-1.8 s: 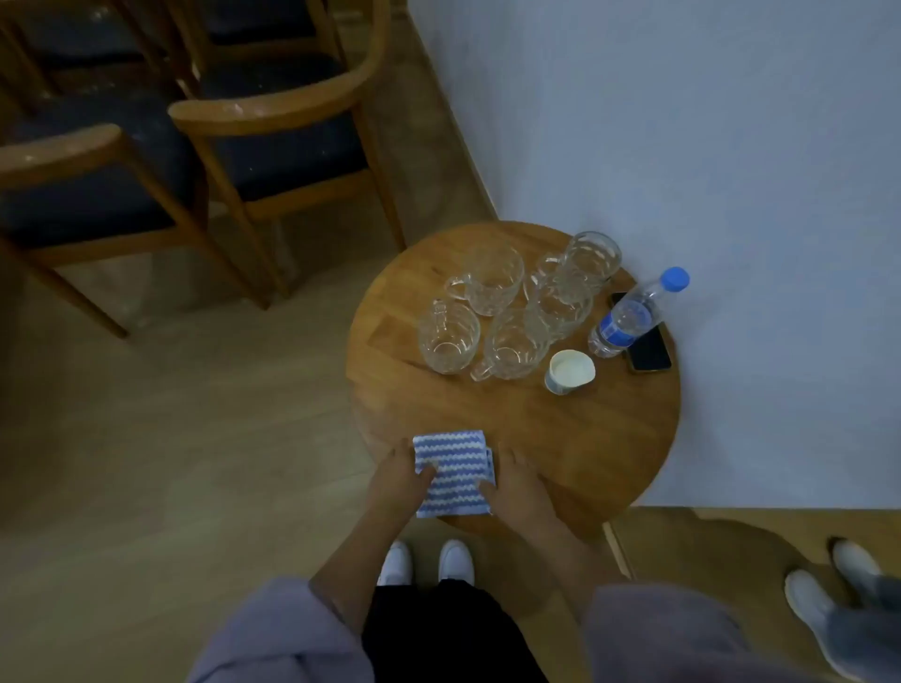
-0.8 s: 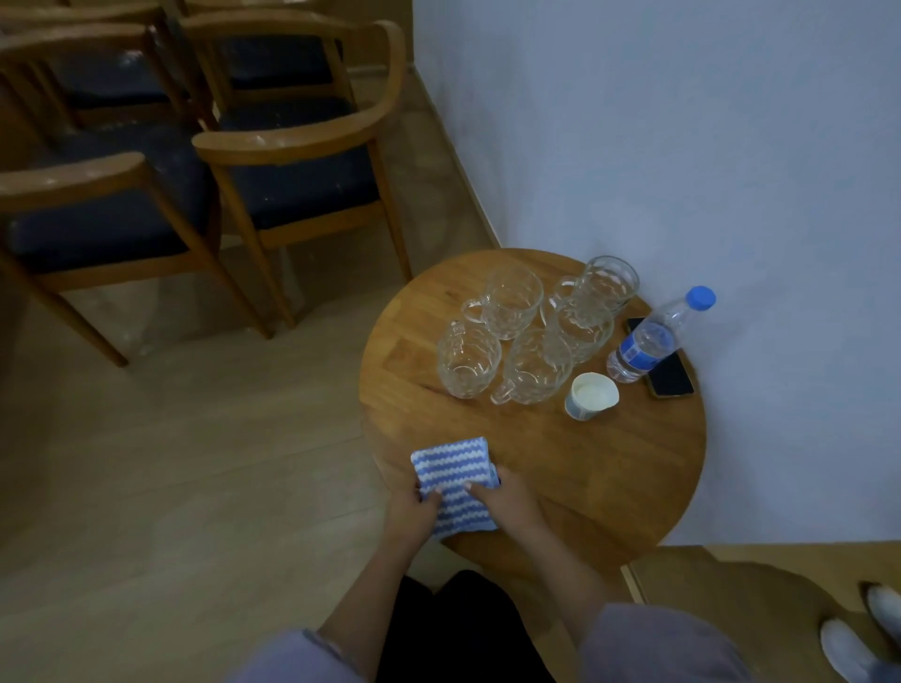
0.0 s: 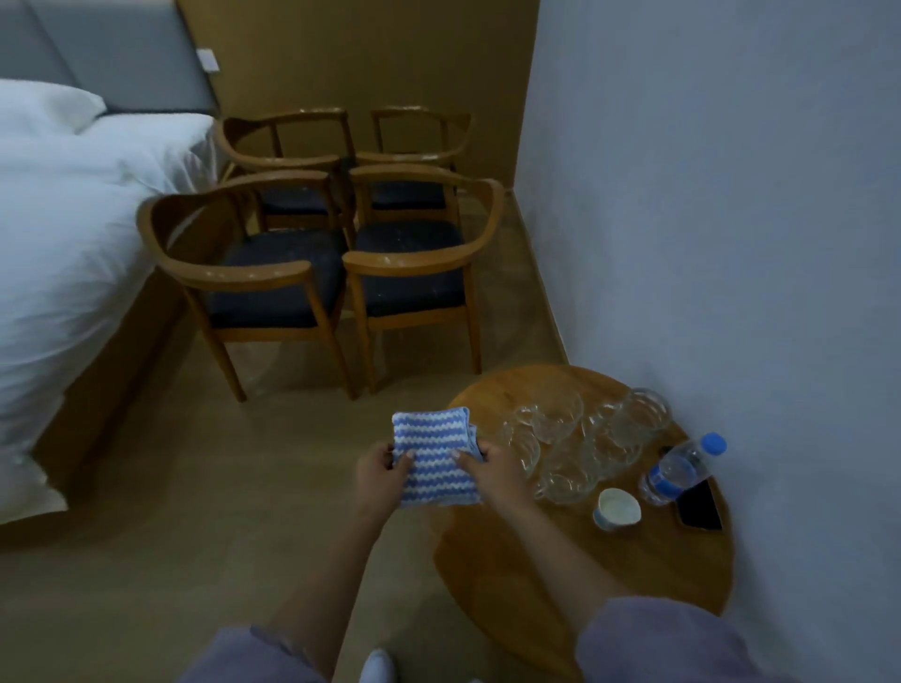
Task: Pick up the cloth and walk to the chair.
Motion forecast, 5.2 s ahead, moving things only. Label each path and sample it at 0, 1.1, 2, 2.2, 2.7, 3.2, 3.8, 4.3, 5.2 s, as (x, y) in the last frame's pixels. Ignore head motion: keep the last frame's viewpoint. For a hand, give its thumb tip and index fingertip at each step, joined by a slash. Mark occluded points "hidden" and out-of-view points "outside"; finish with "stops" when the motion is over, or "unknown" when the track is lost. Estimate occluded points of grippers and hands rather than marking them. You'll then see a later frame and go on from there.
blue and white striped cloth: (435, 456) (296, 334) (388, 236) (404, 226) (439, 193) (444, 167) (438, 158) (430, 181) (431, 189)
left hand: (410, 452)/(409, 458) (278, 325)/(279, 323) (374, 231)/(373, 231) (391, 220)/(390, 219) (426, 191)/(425, 190) (432, 166)/(431, 167) (426, 158)/(425, 159) (418, 182)/(416, 185) (423, 188)/(418, 194)
right hand: (450, 450)/(451, 458) (308, 327)/(308, 330) (398, 229)/(395, 228) (414, 219)/(413, 220) (448, 186)/(446, 187) (451, 161)/(451, 164) (441, 147)/(433, 155) (427, 170)/(423, 182) (425, 177)/(423, 193)

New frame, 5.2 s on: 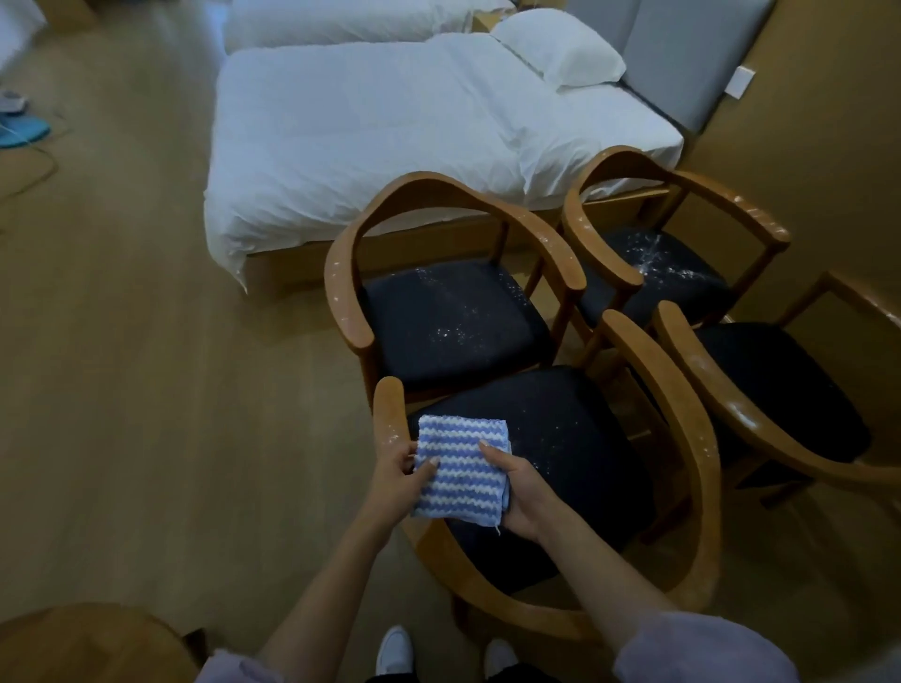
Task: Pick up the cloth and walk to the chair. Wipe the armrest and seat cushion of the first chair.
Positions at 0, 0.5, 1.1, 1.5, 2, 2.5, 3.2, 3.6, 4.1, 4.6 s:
blue and white striped cloth: (462, 469) (482, 483) (452, 475) (415, 501) (409, 490) (393, 427) (393, 438) (383, 391) (395, 454) (426, 523)
left hand: (437, 454)/(437, 448) (420, 488)/(432, 491) (390, 531)/(394, 528) (395, 515)/(408, 515) (406, 527)/(414, 518) (408, 525)/(410, 520) (408, 529)/(412, 522) (406, 525)/(409, 516) (406, 534)/(405, 519) (421, 553)/(418, 528)
right hand: (474, 446)/(458, 455) (495, 457)/(474, 467) (450, 476)/(442, 478) (414, 529)/(407, 487) (409, 504)/(395, 471) (386, 441)/(379, 409) (383, 458)/(378, 423) (370, 402)/(365, 384) (381, 476)/(371, 451) (420, 554)/(417, 507)

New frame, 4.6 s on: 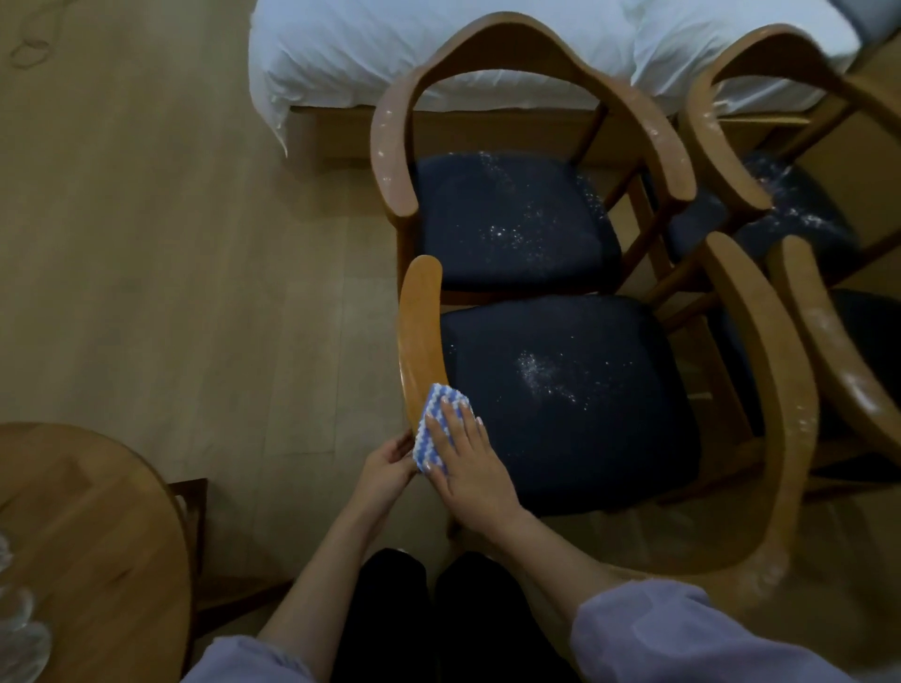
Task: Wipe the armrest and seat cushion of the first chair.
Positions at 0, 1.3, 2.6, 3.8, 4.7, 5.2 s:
blue and white striped cloth: (442, 427) (490, 505) (640, 578) (718, 580) (769, 539) (769, 553)
left hand: (430, 457)/(432, 430) (435, 477)/(449, 450) (448, 473)/(451, 455) (466, 486)/(453, 462) (708, 609)/(607, 518) (709, 593)/(605, 515)
right hand: (429, 459)/(435, 407) (473, 569)/(478, 490) (621, 619)/(609, 556) (701, 593)/(682, 543) (765, 566)/(728, 517) (772, 584)/(723, 529)

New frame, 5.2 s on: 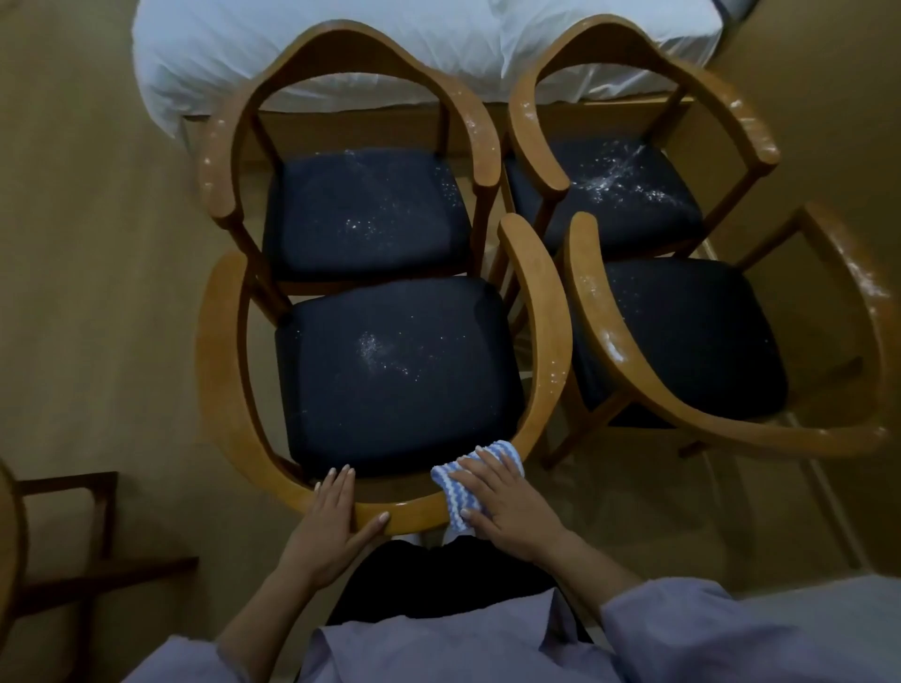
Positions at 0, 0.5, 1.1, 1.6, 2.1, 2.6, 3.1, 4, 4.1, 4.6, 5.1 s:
blue and white striped cloth: (476, 482) (501, 450) (528, 419) (531, 425) (544, 340) (541, 391) (542, 320) (518, 242) (514, 237) (539, 310) (522, 257)
left hand: (386, 512)/(351, 461) (385, 503)/(347, 460) (405, 470)/(349, 464) (404, 485)/(352, 472) (397, 487)/(350, 474) (394, 484)/(343, 478) (390, 483)/(344, 479) (381, 491)/(334, 485) (384, 492)/(335, 487) (387, 477)/(330, 489) (391, 474)/(331, 490)
right hand: (463, 505)/(451, 466) (488, 472)/(480, 436) (529, 442)/(512, 421) (537, 455)/(510, 429) (543, 357)/(521, 332) (538, 412)/(532, 381) (537, 339)/(534, 301) (511, 259)/(514, 225) (508, 251)/(511, 218) (534, 331)/(532, 289) (514, 277)/(515, 241)

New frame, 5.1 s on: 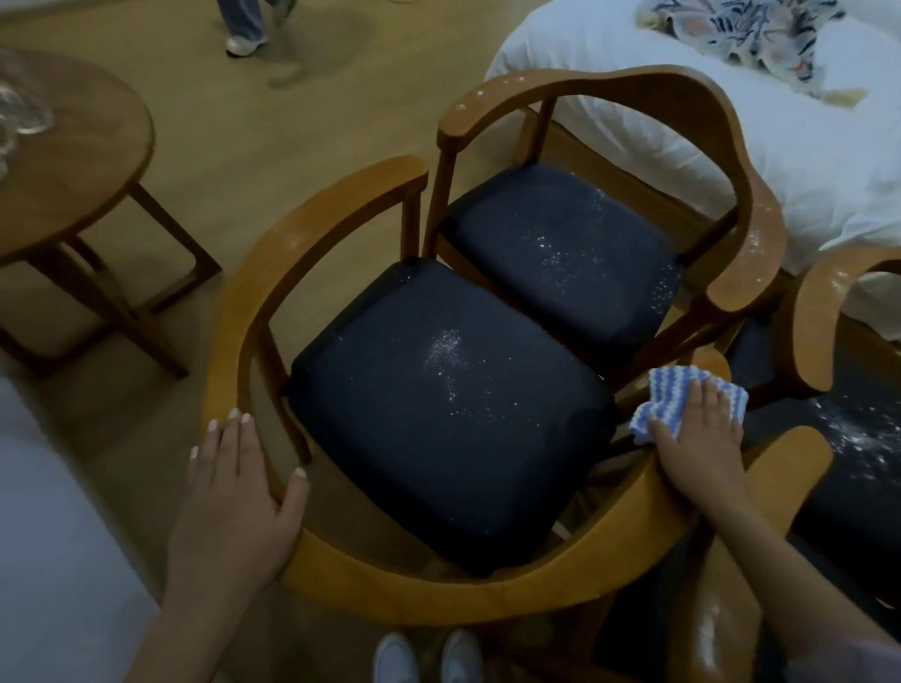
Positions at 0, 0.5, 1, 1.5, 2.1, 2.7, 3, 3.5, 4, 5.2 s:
blue and white striped cloth: (688, 404) (656, 453) (665, 443) (678, 421) (694, 388) (663, 390) (592, 370) (455, 330) (350, 379) (335, 378)
left hand: (303, 455)/(240, 402) (375, 389)/(327, 336) (363, 373)/(336, 337) (359, 375)/(325, 345) (366, 388)/(334, 355) (359, 381)/(328, 352) (350, 376)/(324, 350) (296, 332)/(268, 291) (292, 349)/(241, 296) (299, 352)/(249, 302)
right hand: (656, 415)/(697, 381) (624, 468)/(661, 419) (624, 458)/(665, 409) (638, 441)/(683, 390) (661, 398)/(709, 361) (653, 400)/(658, 370) (615, 348)/(587, 364) (456, 314)/(450, 320) (341, 413)/(340, 377) (303, 368)/(300, 346)

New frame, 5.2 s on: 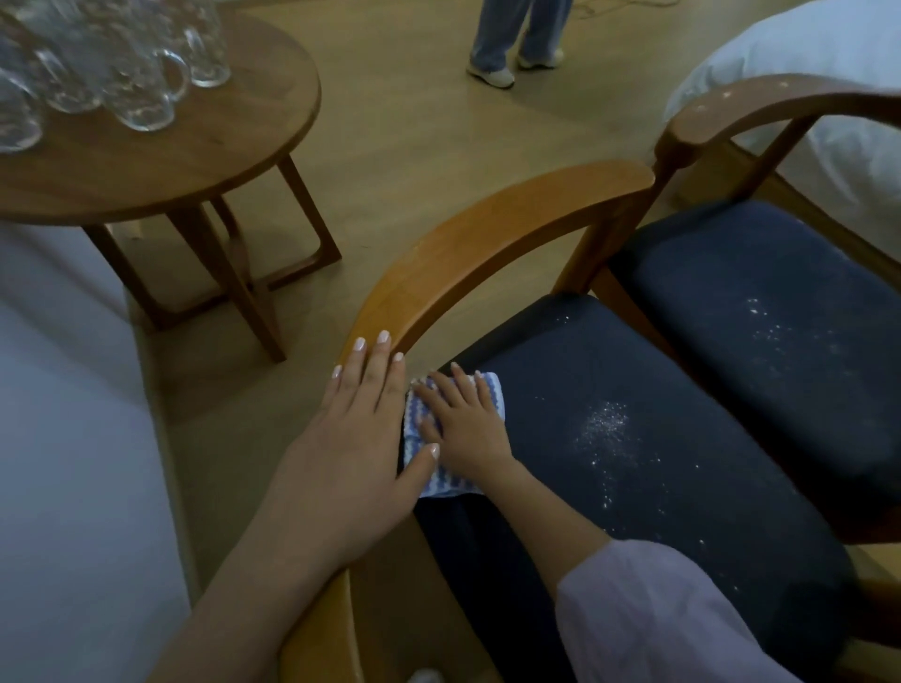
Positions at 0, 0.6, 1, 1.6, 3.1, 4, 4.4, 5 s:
blue and white striped cloth: (453, 432) (460, 495) (450, 485) (471, 386) (562, 372) (491, 466) (515, 542) (554, 461)
left hand: (448, 422)/(398, 330) (441, 420)/(394, 326) (442, 423)/(396, 327) (445, 427)/(400, 327) (452, 442)/(400, 326) (449, 439)/(418, 338) (448, 443)/(423, 338) (519, 400)/(508, 310)
right hand: (419, 411)/(418, 377) (432, 530)/(414, 483) (433, 508)/(407, 465) (455, 370)/(446, 342) (543, 366)/(548, 336) (486, 480)/(459, 449) (520, 568)/(481, 527) (546, 485)/(531, 435)

